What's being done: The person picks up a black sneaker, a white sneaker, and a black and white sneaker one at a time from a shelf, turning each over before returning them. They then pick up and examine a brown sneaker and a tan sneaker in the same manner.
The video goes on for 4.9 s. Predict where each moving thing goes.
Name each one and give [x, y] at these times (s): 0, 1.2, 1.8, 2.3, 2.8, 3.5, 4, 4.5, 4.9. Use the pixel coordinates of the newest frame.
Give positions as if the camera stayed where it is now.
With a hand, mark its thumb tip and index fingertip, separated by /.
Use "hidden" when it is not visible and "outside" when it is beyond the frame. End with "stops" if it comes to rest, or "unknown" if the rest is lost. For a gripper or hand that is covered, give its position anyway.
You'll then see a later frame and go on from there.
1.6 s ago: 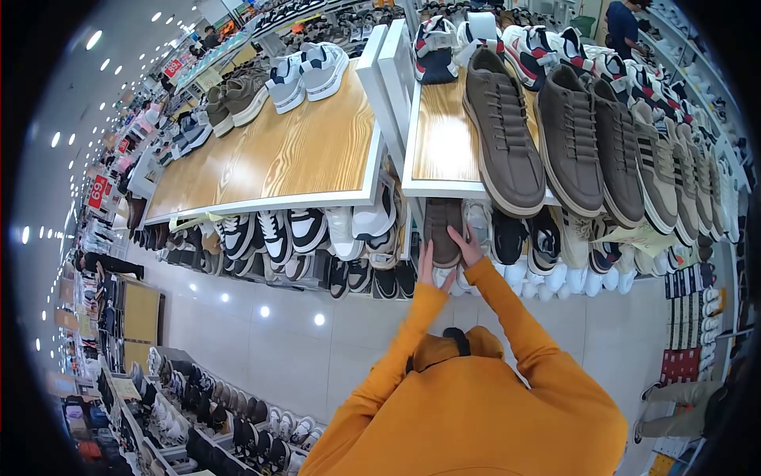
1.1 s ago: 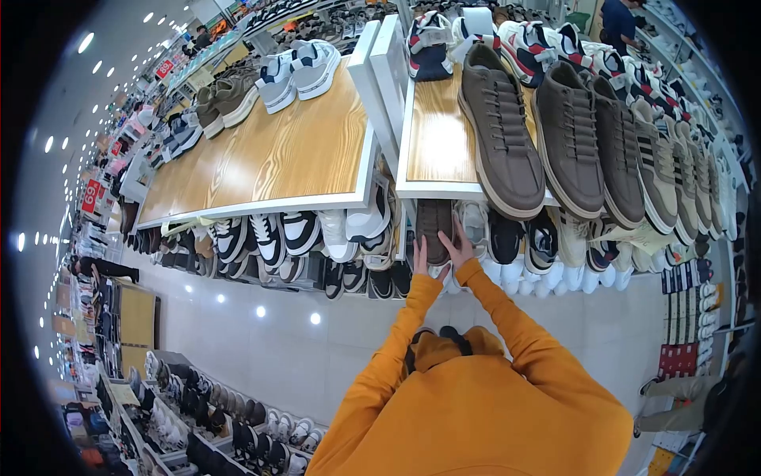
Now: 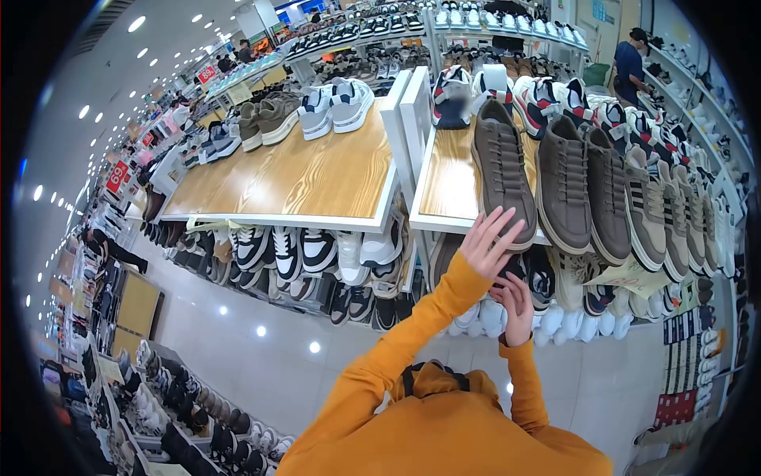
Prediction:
brown sneaker: [445, 255] [445, 255] [456, 268] [444, 264] [434, 265] [439, 264] stops
brown sneaker: [503, 176] [472, 317] [505, 286] [503, 287] [473, 264] [473, 268] [479, 258] stops
brown sneaker: [564, 182] [564, 182] [564, 182] [564, 182] [564, 182] [564, 182] [564, 182] [566, 185] [554, 234]
left hand: [505, 250]/[519, 224] [471, 382]/[463, 346] [455, 290]/[430, 277] [432, 271]/[435, 269] [424, 277]/[420, 276] [428, 269]/[431, 276] [429, 333]/[440, 332] [419, 351]/[436, 355] [521, 321]/[525, 297]
right hand: [507, 291]/[509, 275] [485, 353]/[497, 323] [513, 289]/[520, 280] [512, 293]/[516, 283] [488, 249]/[492, 247] [489, 253]/[493, 253] [493, 295]/[500, 290] [591, 238]/[557, 236] [574, 298]/[555, 300]

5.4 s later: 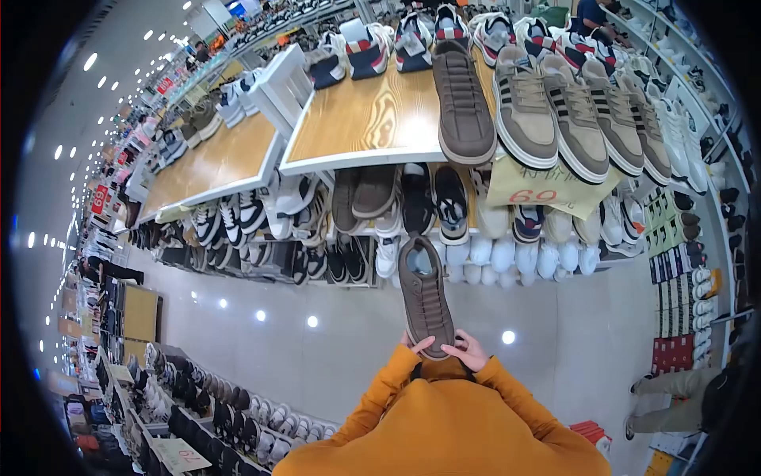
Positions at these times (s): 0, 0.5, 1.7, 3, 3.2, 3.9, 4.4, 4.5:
brown sneaker: [426, 297] [430, 246] [415, 200] stops
brown sneaker: [463, 104] [463, 104] [463, 104] [487, 304] [493, 289] [447, 198] stops
left hand: [432, 340]/[423, 323] [432, 288]/[426, 273] [436, 183]/[441, 171] [489, 338]/[469, 310] [492, 322]/[473, 295] [441, 233]/[431, 220] [439, 232]/[443, 230] [445, 234]/[450, 232]
right hand: [446, 349]/[446, 334] [446, 300]/[450, 286] [460, 204]/[471, 184] [513, 337]/[522, 312] [508, 322]/[514, 300] [458, 202]/[462, 194] [461, 195]/[465, 195] [467, 200]/[469, 200]

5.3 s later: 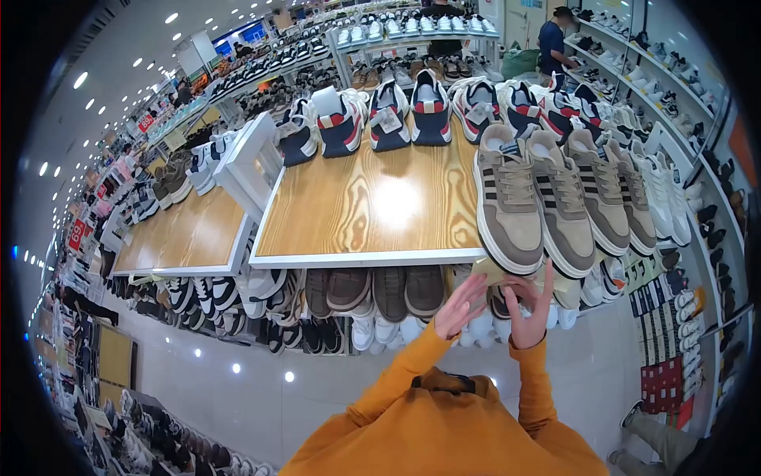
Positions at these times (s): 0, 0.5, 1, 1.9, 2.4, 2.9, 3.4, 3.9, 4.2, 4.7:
tan sneaker with black stripes: [508, 200] [503, 196] [484, 260] [524, 396] [509, 329] [476, 284] [474, 292] stops
tan sneaker with black stripes: [561, 205] [561, 205] [561, 205] [561, 205] [561, 205] [561, 205] [561, 205] [559, 207] [564, 208] [554, 267]
left hand: [467, 305]/[475, 274] [473, 283]/[475, 253] [477, 312]/[479, 291] [527, 442]/[520, 421] [513, 375]/[503, 354] [467, 340]/[459, 327] [502, 334]/[494, 316] [578, 286]/[572, 246] [579, 281]/[576, 246] [537, 352]/[515, 308]
right hand: [510, 295]/[545, 262] [501, 272]/[527, 232] [494, 362]/[516, 310] [536, 438]/[534, 422] [524, 372]/[525, 360] [484, 299]/[487, 291] [485, 326]/[489, 314] [557, 326]/[551, 310] [569, 313]/[554, 300] [580, 310]/[557, 289]

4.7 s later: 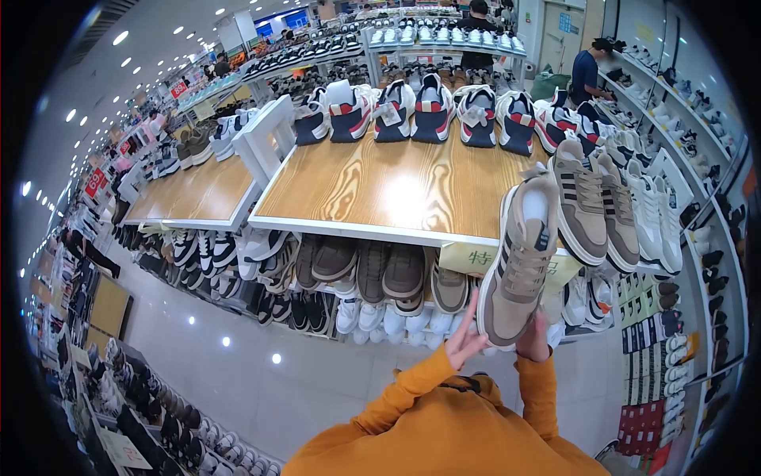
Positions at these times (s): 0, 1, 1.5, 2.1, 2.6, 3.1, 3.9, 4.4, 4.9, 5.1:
tan sneaker with black stripes: [518, 262] [528, 404] [519, 384] [500, 296] [497, 288] [500, 284] stops
tan sneaker with black stripes: [580, 205] [580, 205] [580, 205] [580, 205] [580, 205] [580, 205] [580, 205] [581, 205] [584, 246] [573, 261]
left hand: [487, 340]/[472, 294] [501, 448]/[494, 423] [506, 421]/[497, 399] [481, 311]/[481, 302] [478, 283]/[481, 287] [489, 305]/[484, 275] [502, 312]/[488, 305] [589, 269]/[607, 248] [593, 315]/[620, 286] [586, 341]/[576, 291]
right hand: [539, 308]/[521, 286] [529, 440]/[531, 422] [526, 416]/[530, 399] [522, 334]/[527, 306] [516, 315]/[519, 287] [511, 311]/[517, 281] [530, 327]/[532, 306] [618, 293]/[600, 275] [618, 294]/[594, 286] [601, 309]/[586, 292]

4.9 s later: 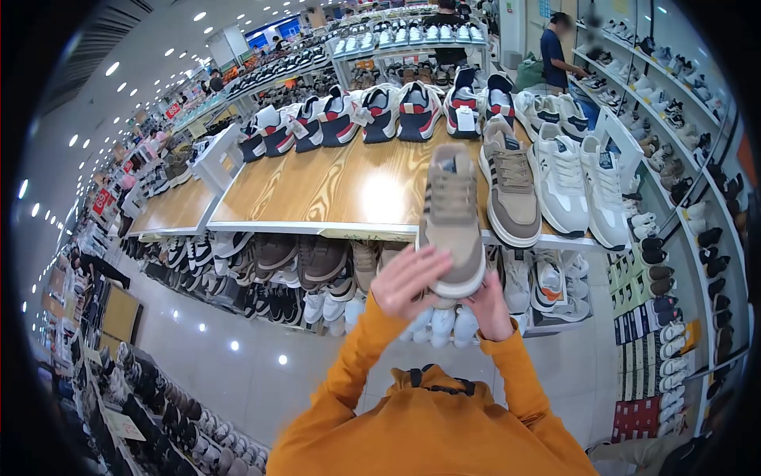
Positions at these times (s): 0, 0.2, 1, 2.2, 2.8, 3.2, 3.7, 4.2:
tan sneaker with black stripes: [453, 221] [450, 239] [438, 344] [444, 282] stops
left hand: [432, 291]/[446, 257] [446, 322]/[413, 265] [452, 410]/[420, 369] [449, 296]/[426, 269] [451, 310]/[426, 288] [451, 326]/[418, 311] [449, 334]/[418, 326] [459, 365]/[444, 356]
right hand: [492, 271]/[466, 263] [469, 288]/[462, 270] [458, 400]/[460, 361] [447, 290]/[451, 278] [453, 295]/[464, 274] [449, 295]/[463, 269] [475, 334]/[479, 310] [519, 387]/[515, 381]

